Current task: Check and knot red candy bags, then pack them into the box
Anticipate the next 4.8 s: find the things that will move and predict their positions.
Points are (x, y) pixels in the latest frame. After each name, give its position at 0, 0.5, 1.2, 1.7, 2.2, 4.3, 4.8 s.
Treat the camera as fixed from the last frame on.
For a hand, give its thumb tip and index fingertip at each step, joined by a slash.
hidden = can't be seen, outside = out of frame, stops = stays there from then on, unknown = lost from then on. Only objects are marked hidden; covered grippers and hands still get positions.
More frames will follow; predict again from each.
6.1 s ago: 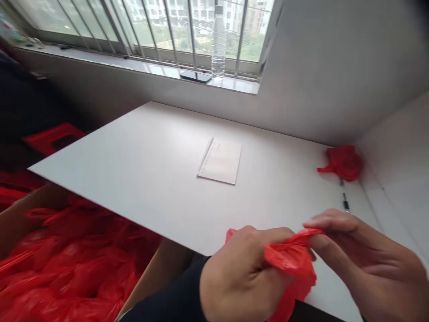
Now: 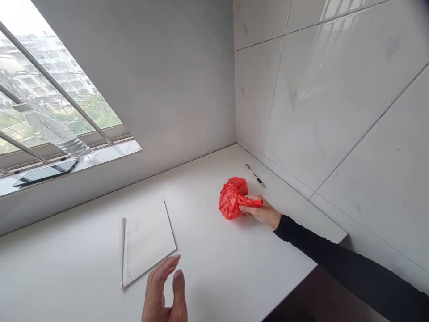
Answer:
red plastic candy bag: (234, 199) (234, 242) (226, 252) (225, 263) (235, 264) (218, 270) (228, 289)
left hand: (184, 267)/(183, 255) (223, 265)/(223, 243) (213, 262)/(203, 246) (203, 283)/(200, 296) (208, 285)/(204, 303) unknown
right hand: (238, 207)/(239, 209) (254, 208)/(250, 204) (240, 236)/(240, 224) (256, 256)/(269, 251) (278, 256)/(271, 272) (293, 270)/(288, 272) (275, 272)/(275, 279)

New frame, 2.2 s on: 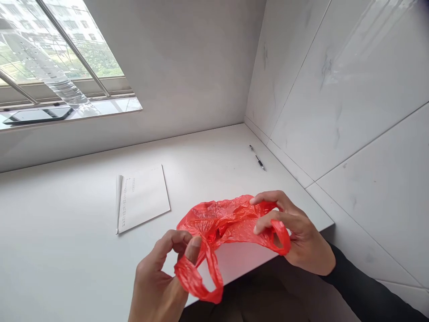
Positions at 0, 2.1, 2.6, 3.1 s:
red plastic candy bag: (225, 225) (207, 228) (217, 239) (232, 254)
right hand: (267, 225)/(259, 236) (283, 235)/(276, 237) (271, 229)/(269, 236) (208, 256)/(177, 246)

